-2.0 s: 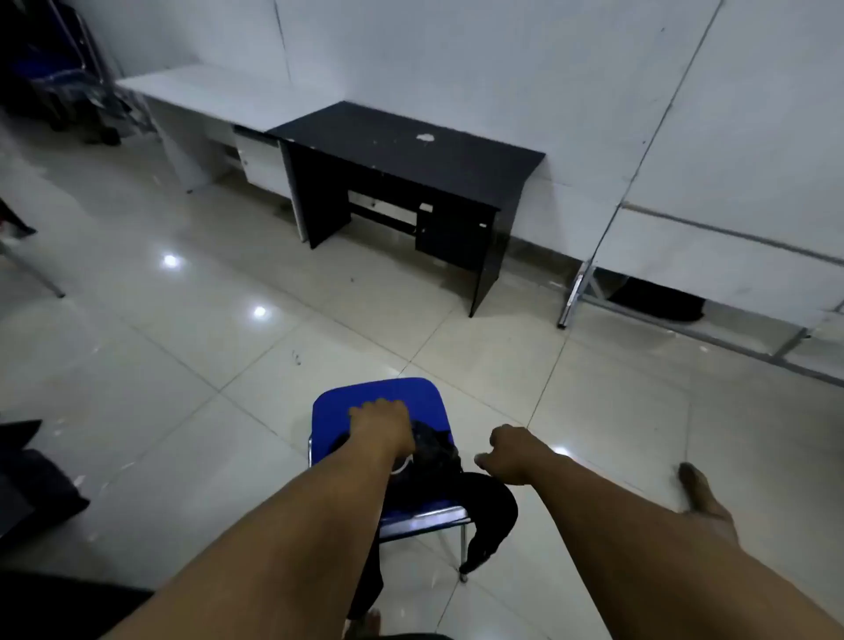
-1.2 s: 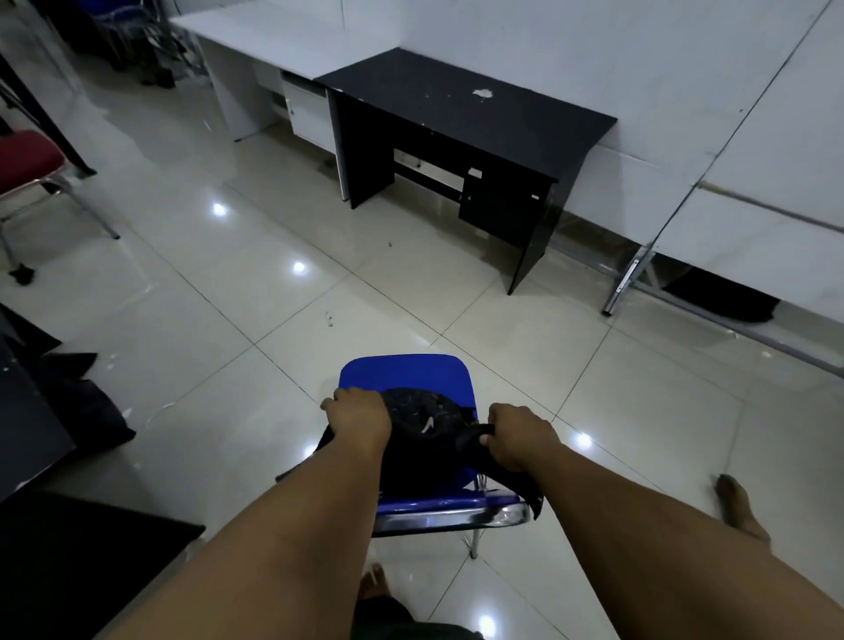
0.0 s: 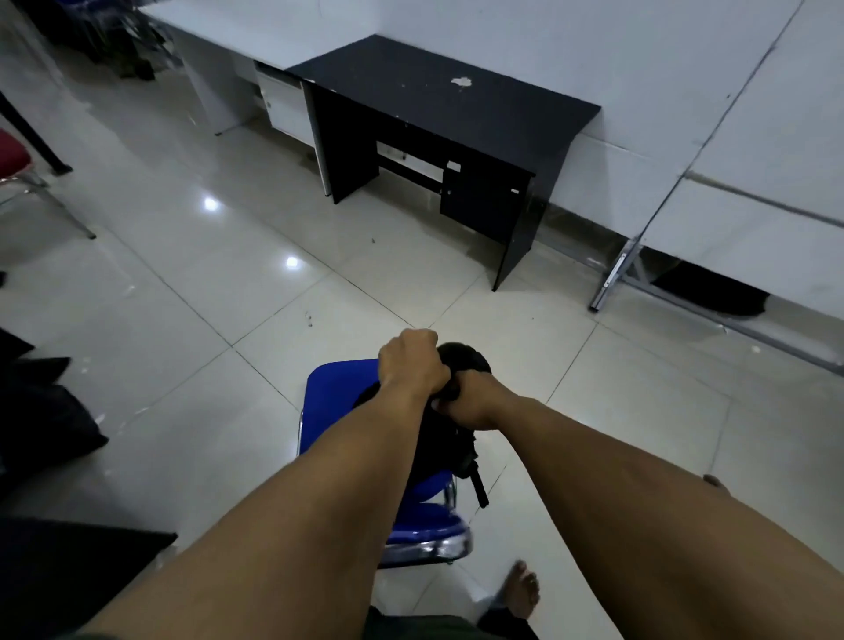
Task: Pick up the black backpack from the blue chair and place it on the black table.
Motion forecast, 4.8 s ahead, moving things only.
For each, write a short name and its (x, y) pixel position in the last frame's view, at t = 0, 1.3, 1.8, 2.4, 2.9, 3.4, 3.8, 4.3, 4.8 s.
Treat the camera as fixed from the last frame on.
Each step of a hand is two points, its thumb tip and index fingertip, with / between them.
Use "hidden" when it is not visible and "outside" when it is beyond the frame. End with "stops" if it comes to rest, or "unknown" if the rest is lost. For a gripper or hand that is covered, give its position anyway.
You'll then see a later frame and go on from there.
black Nike backpack: (439, 433) (553, 266) (549, 144) (554, 76) (545, 56) (564, 43) (572, 40) (568, 43) (571, 51)
left hand: (431, 366)/(429, 360) (532, 187)/(529, 186) (545, 38)/(545, 35) outside outside outside outside outside outside
right hand: (435, 403)/(442, 407) (605, 194)/(591, 191) (607, 68)/(610, 50) (605, 3)/outside outside outside outside outside outside

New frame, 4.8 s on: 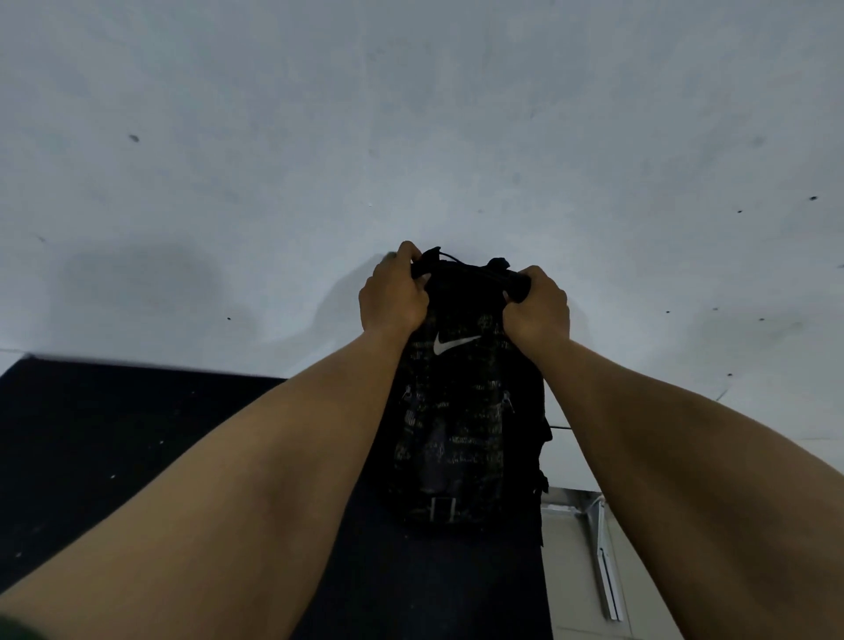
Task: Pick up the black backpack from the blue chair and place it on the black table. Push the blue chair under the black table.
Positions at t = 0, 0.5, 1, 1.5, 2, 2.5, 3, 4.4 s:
black Nike backpack: (462, 396) (457, 401) (458, 402) (456, 389) (436, 369) stops
left hand: (421, 273)/(418, 264) (422, 271)/(407, 255) (427, 290)/(418, 274) (456, 360)/(444, 356) (455, 635)/(431, 619) outside outside unknown
right hand: (510, 299)/(509, 285) (501, 288)/(513, 271) (504, 271)/(524, 263) (505, 352)/(519, 322) (473, 616)/(486, 607) outside outside outside

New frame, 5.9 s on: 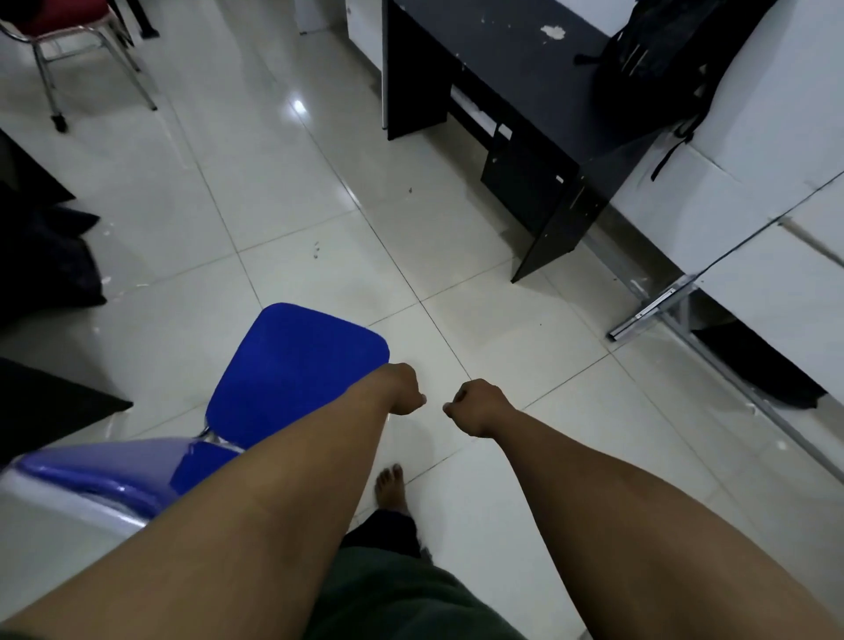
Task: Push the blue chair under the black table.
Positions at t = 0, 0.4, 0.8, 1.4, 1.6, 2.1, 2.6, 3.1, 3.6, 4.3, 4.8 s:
blue chair with chrome frame: (264, 402) (264, 402) (264, 402) (175, 408) (172, 405) (142, 410) (158, 416) (191, 392) (212, 357) (240, 300) (250, 256)
left hand: (422, 394)/(406, 391) (382, 453)/(360, 460) (249, 467)/(243, 461) (147, 475)/(142, 477) (111, 502)/(142, 481) (71, 523)/(130, 480) (67, 504)/(123, 464) (122, 465)/(164, 431) (174, 422)/(196, 394) (218, 354)/(233, 330) (236, 302)/(251, 284)
right hand: (448, 406)/(459, 408) (416, 467)/(430, 470) (285, 463)/(300, 471) (191, 485)/(212, 485) (200, 479)/(220, 472) (138, 455)/(171, 492) (171, 528)/(176, 496) (215, 489)/(212, 465) (244, 431)/(244, 416) (278, 360)/(280, 346) (288, 309)/(292, 300)

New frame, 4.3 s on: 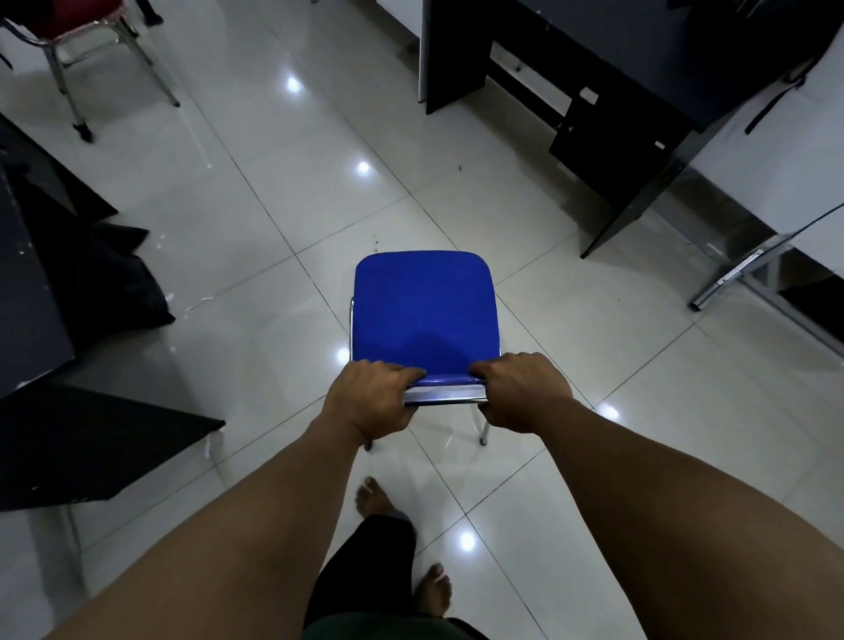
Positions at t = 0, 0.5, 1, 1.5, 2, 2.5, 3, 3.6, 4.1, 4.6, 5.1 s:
blue chair with chrome frame: (427, 333) (423, 295) (419, 264) (420, 231) (420, 203) (402, 155) (399, 119) (406, 89) (410, 73) (394, 73) (383, 77)
left hand: (424, 396)/(424, 366) (423, 335)/(426, 311) (413, 288)/(417, 270) (411, 242)/(414, 228) (423, 196)/(425, 185) (390, 131)/(396, 125) (379, 82)/(386, 81) (384, 45)/(391, 42) (386, 24)/(393, 21) (359, 19)/(371, 19) (328, 20)/(346, 23)
right hand: (481, 395)/(475, 378) (475, 336)/(471, 324) (461, 291)/(461, 283) (457, 246)/(461, 240) (464, 200)/(465, 197) (428, 137)/(433, 137) (413, 95)/(421, 98) (412, 56)/(422, 62) (413, 36)/(422, 43) (388, 37)/(398, 40) (351, 33)/(366, 41)

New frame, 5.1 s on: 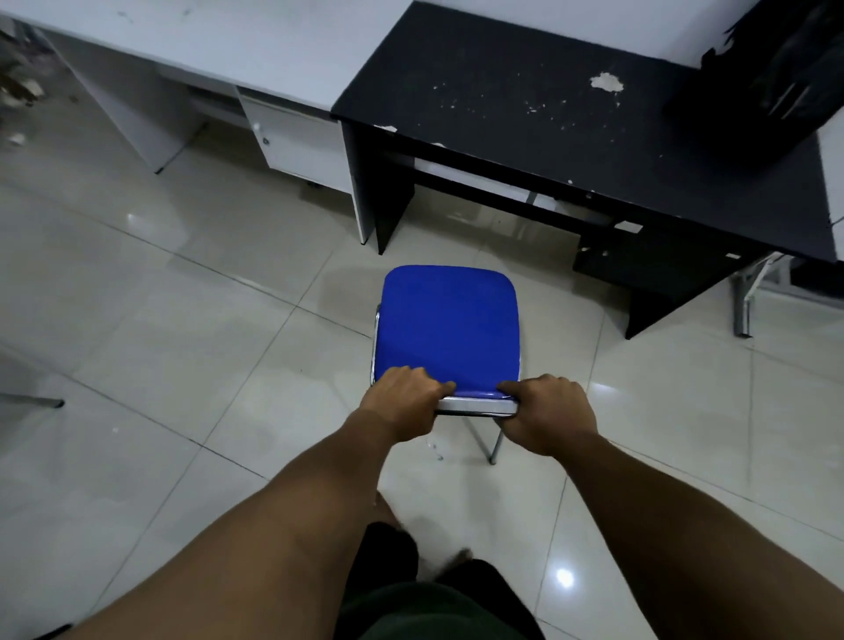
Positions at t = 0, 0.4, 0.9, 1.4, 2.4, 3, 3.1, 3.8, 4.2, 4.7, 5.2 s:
blue chair with chrome frame: (447, 347) (447, 333) (447, 306) (457, 267) (473, 217) (460, 207) (462, 208) (488, 214) (478, 218) (485, 218) (480, 202)
left hand: (437, 397)/(455, 379) (410, 388)/(442, 367) (398, 338)/(433, 321) (410, 272)/(442, 258) (449, 175)/(471, 164) (428, 144)/(450, 135) (428, 144)/(450, 136) (460, 136)/(481, 128) (456, 141)/(474, 130) (452, 146)/(471, 138) (447, 123)/(456, 123)
right hand: (496, 410)/(500, 392) (480, 395)/(492, 390) (463, 346)/(476, 343) (469, 277)/(483, 278) (499, 179)/(504, 178) (467, 153)/(478, 158) (467, 153)/(478, 155) (513, 142)/(512, 137) (504, 158)/(504, 141) (504, 155)/(501, 145) (504, 141)/(507, 141)

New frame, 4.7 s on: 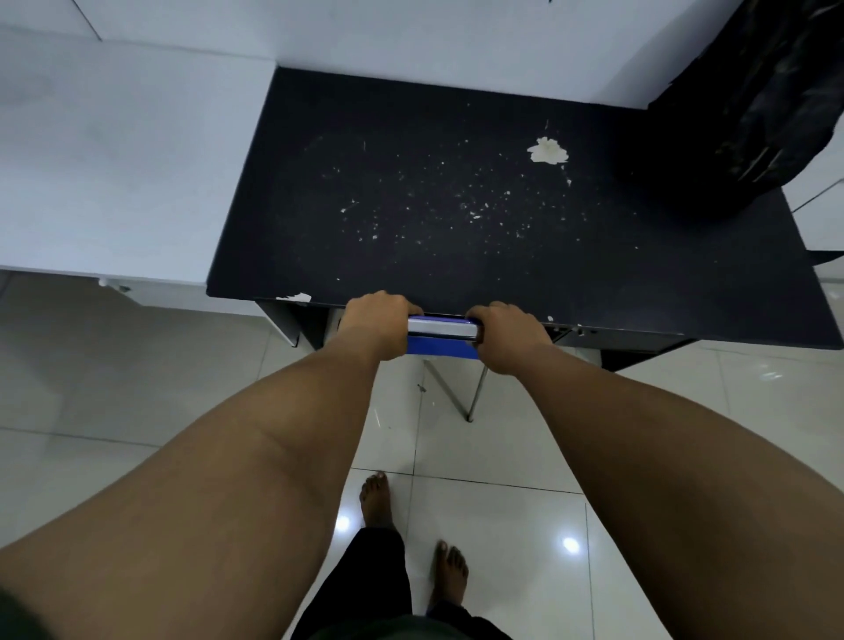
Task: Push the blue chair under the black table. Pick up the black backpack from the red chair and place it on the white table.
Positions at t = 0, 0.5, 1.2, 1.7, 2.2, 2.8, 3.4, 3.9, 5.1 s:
left hand: (400, 339)/(421, 316) (392, 342)/(403, 331) (407, 573)/(387, 537) outside outside outside outside outside outside
right hand: (476, 345)/(465, 323) (480, 356)/(481, 345) (465, 547)/(474, 521) outside outside outside outside outside outside

